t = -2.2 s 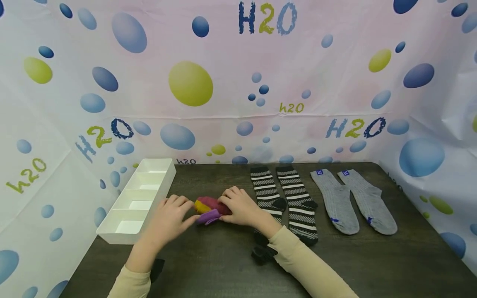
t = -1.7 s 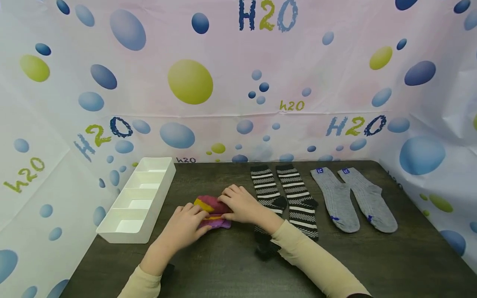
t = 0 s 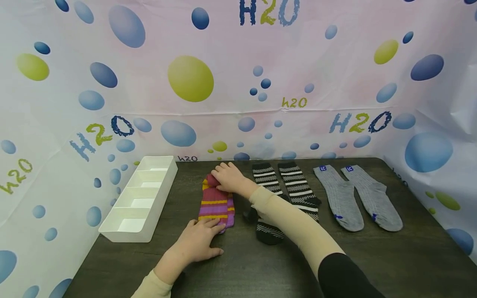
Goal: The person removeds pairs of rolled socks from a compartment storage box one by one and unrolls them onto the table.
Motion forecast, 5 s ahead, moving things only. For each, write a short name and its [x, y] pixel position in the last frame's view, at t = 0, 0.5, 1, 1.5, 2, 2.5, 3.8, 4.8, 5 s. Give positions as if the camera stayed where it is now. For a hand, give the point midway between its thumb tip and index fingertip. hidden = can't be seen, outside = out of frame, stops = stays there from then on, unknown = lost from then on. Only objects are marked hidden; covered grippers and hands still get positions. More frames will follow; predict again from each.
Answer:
maroon sock with purple cuff and yellow toe: [224, 204] [225, 200] [222, 205] [221, 205] [222, 205] [216, 204] [212, 204] [214, 206] [216, 206]
left hand: [224, 241] [227, 245] [219, 256] [218, 256] [217, 256] [204, 242] [193, 192] [208, 182] [212, 182]
right hand: [214, 182] [218, 170] [218, 168] [214, 180] [211, 177] [220, 177] [232, 211] [226, 254] [226, 259]

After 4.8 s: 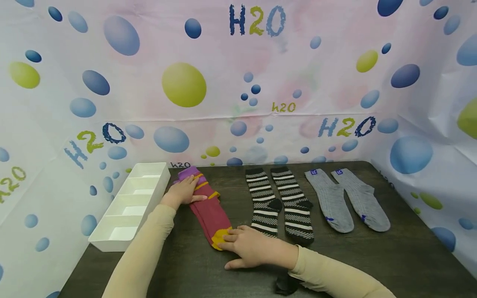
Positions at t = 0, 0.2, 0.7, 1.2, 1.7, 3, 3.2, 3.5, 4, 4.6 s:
maroon sock with purple cuff and yellow toe: [207, 209] [208, 209] [211, 212] [221, 212] [224, 213] [226, 214] [227, 212] [227, 210] [226, 207] [215, 206]
maroon sock with purple cuff and yellow toe: [207, 210] [209, 210] [213, 213] [223, 214] [226, 216] [230, 216] stops
left hand: [201, 188] [205, 187] [216, 188] [228, 189] [230, 189] [232, 181] [233, 179] [233, 176] [229, 174] [215, 172]
right hand: [220, 258] [219, 263] [212, 276] [212, 277] [212, 277] [217, 277] [217, 276] [216, 273] [217, 268] [205, 271]

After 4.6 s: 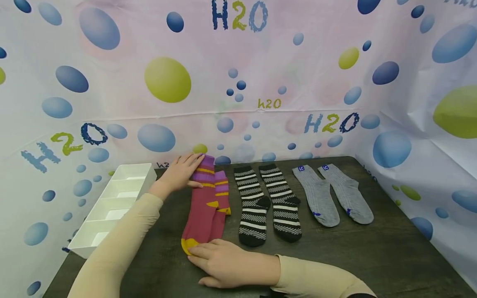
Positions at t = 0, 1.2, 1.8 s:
maroon sock with purple cuff and yellow toe: [202, 206] [181, 213] [182, 215]
left hand: [202, 172] [180, 185] [178, 188]
right hand: [192, 272] [168, 283] [169, 283]

